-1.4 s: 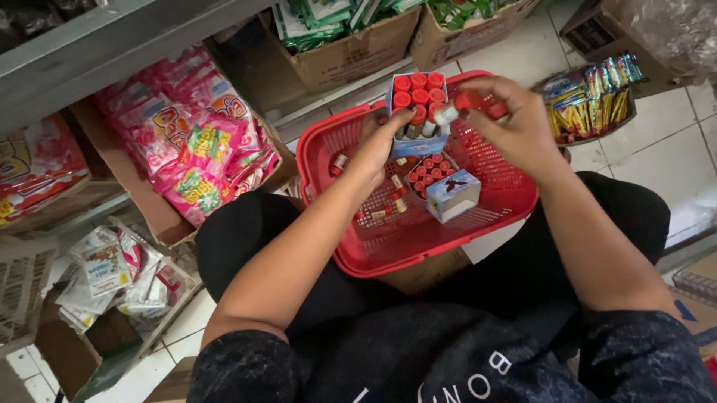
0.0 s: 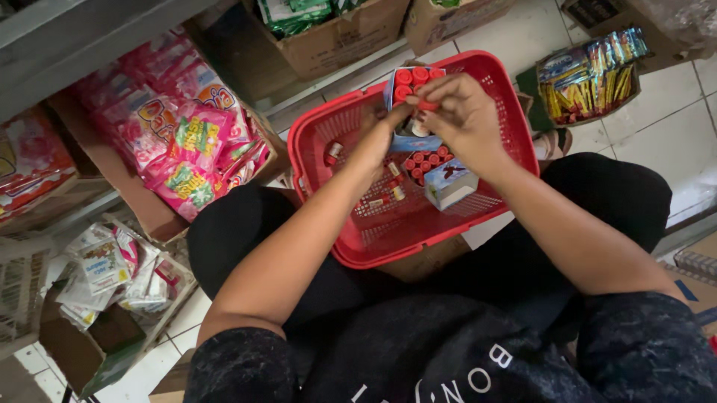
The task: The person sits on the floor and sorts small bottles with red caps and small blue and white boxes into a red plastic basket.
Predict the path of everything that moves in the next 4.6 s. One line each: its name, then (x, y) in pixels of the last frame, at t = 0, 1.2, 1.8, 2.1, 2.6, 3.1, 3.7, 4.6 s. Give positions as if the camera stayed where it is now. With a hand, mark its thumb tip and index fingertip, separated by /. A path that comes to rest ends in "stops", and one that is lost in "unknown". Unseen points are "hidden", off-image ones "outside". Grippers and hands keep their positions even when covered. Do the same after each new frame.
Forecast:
blue box full of red-capped bottles: (414, 106) (385, 78) (385, 83) (386, 87) (396, 105) (408, 100) (408, 101) (410, 93)
bunch of white bottles with red caps: (427, 112) (418, 92) (424, 96) (431, 96) (426, 113) hidden hidden hidden
bunch of yellow-white bottles with red caps: hidden hidden hidden hidden (478, 74) (431, 112) (420, 128) (428, 104)
left hand: (407, 103)/(393, 103) (386, 85)/(378, 83) (390, 87)/(381, 84) (395, 88)/(383, 86) (398, 99)/(391, 90) (397, 106)/(382, 101) (397, 101)/(385, 102) (409, 84)/(399, 77)
right hand: (425, 117)/(435, 97) (411, 118)/(412, 98) (372, 142)/(371, 119) (387, 141)/(383, 119) (473, 72)/(479, 47) (416, 124)/(421, 98) (412, 137)/(403, 114) (436, 135)/(433, 115)

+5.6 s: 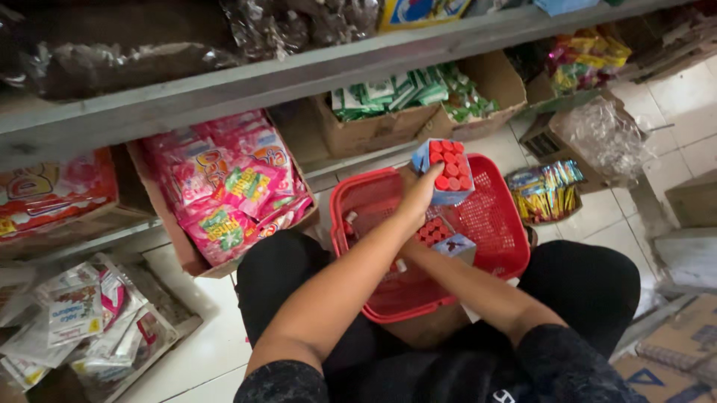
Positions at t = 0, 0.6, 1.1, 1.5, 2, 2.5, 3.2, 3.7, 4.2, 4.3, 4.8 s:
blue box full of red-capped bottles: (447, 170) (457, 184) (443, 199) (431, 202) (417, 206) stops
blue and white box with eagle picture: (455, 249) (455, 249) (455, 249) (455, 249) (436, 249) (455, 189) (455, 177) (445, 174) (439, 175) stops
left hand: (440, 165)/(436, 158) (447, 174)/(440, 168) (449, 159)/(441, 151) (447, 158)/(445, 152) (441, 160)/(442, 159) (447, 179)/(421, 150) (433, 161)/(423, 160) (438, 162)/(428, 152) (441, 161)/(432, 152) (441, 160)/(431, 151) (440, 158)/(429, 147)
right hand: (386, 238)/(386, 225) (467, 173)/(455, 168) (440, 197)/(442, 193) (420, 200)/(419, 194) (439, 253)/(426, 231) (457, 186)/(452, 178) (450, 192)/(440, 184) (384, 260)/(385, 248) (375, 262)/(365, 251) (376, 259)/(367, 249) (366, 236)/(360, 220)

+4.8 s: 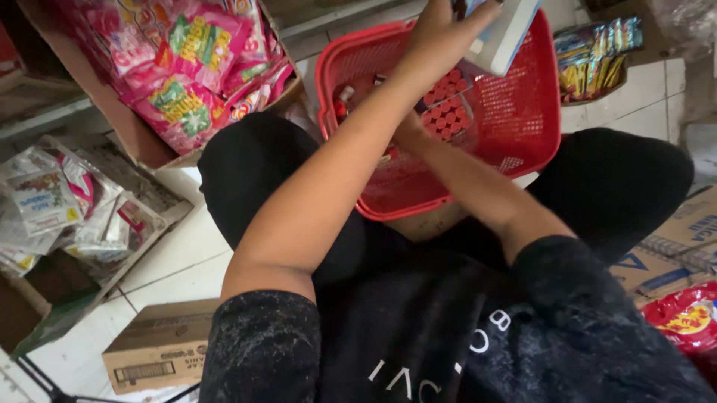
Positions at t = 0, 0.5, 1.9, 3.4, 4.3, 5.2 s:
blue and white box with eagle picture: (500, 32) (498, 11) (494, 67) stops
yellow bottle with red cap: hidden hidden (582, 84) (582, 87) (528, 56) (511, 59)
yellow and white bottle with red cap: hidden (427, 136) (556, 32) (570, 20) hidden (587, 17)
left hand: (496, 9)/outside (493, 8)/outside (488, 59)/(483, 50) (481, 53)/(477, 46) (483, 54)/(478, 54) (479, 54)/(471, 55)
right hand: (382, 125)/(375, 105) (418, 128)/(405, 103) (578, 30)/(559, 9) (587, 28)/(563, 9) (544, 61)/(547, 39) (579, 28)/outside

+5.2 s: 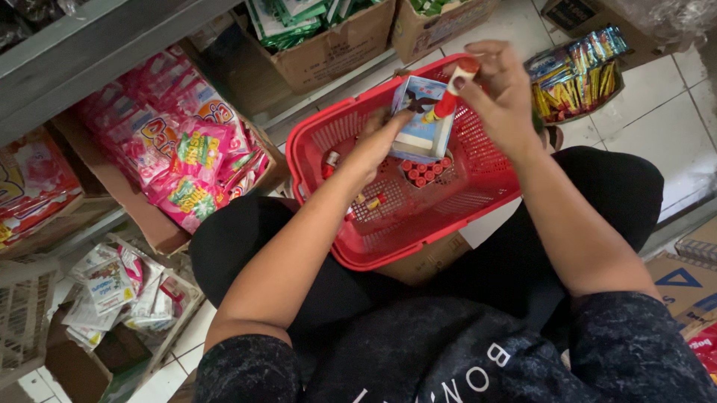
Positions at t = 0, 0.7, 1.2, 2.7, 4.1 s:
blue and white box with eagle picture: (423, 119) (423, 121) (422, 120) (405, 99) (413, 104)
yellow bottle with red cap: (439, 110) (439, 113) (436, 112) (407, 79) (425, 89)
yellow and white bottle with red cap: (462, 76) (451, 83) (472, 70) hidden (413, 87)
left hand: (407, 114)/(409, 112) (407, 114)/(410, 112) (405, 114)/(406, 111) (384, 84)/(378, 65) (399, 95)/(406, 93)
right hand: (459, 85)/(467, 53) (463, 76)/(466, 58) (463, 92)/(472, 42) (377, 210)/(357, 194) (444, 163)/(451, 138)

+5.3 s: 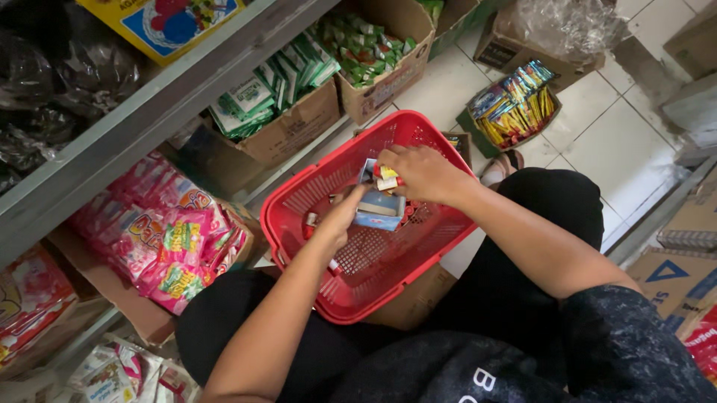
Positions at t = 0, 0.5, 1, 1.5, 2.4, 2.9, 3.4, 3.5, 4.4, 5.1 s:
blue and white box with eagle picture: (380, 199) (378, 197) (376, 199) (375, 197) (375, 198) (375, 197) (369, 184) (368, 184) (340, 143) (345, 142)
pair of yellow-labelled bottles with red caps: (388, 178) (379, 188) (374, 190) (370, 187) (370, 185) (373, 186) (362, 176) (362, 175) (339, 133) (345, 131)
left hand: (366, 186)/(373, 186) (365, 186)/(366, 185) (365, 184)/(373, 182) (363, 182)/(372, 184) (365, 180)/(372, 180) (363, 179)/(371, 180) (356, 171)/(364, 175) (357, 171)/(365, 176) (320, 141)/(329, 132) (325, 140)/(337, 132)
right hand: (394, 192)/(386, 169) (394, 188)/(381, 173) (377, 200)/(366, 178) (373, 190)/(363, 173) (370, 190)/(365, 170) (369, 186)/(364, 165) (367, 190)/(351, 158) (365, 188)/(352, 158) (345, 256)/(338, 248) (315, 256)/(314, 248)

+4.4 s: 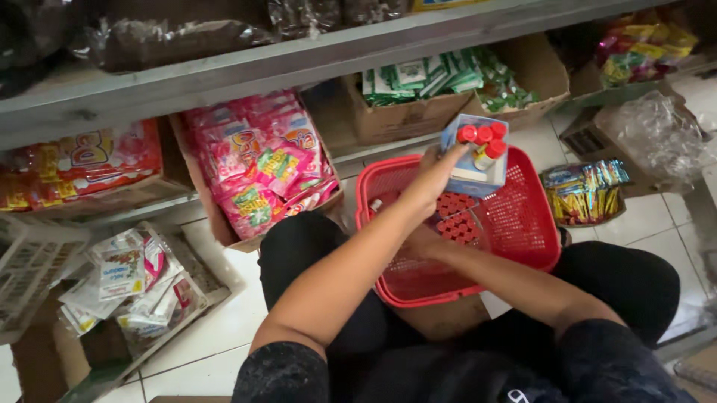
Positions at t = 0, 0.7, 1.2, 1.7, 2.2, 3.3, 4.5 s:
blue and white box with eagle picture: (476, 156) (482, 157) (474, 151) (474, 154) (469, 150) (457, 159) (456, 199)
pair of yellow-labelled bottles with red caps: (482, 147) (488, 147) (480, 143) (481, 145) (475, 140) (463, 152) (460, 188)
pink bottle with red cap: hidden hidden hidden hidden hidden (552, 159) (516, 158)
white and black bottle with red cap: hidden hidden hidden hidden hidden (539, 175) (499, 181)
left hand: (465, 145)/(466, 142) (471, 146)/(473, 145) (462, 140)/(465, 138) (464, 143)/(466, 141) (457, 138)/(458, 140) (446, 152)/(449, 153) (447, 184)/(454, 194)
right hand: (399, 256)/(393, 247) (370, 244)/(369, 236) (373, 267)/(374, 260) (366, 275)/(370, 267) (364, 267)/(372, 258) (558, 180)/(548, 184) (525, 169)/(505, 171)

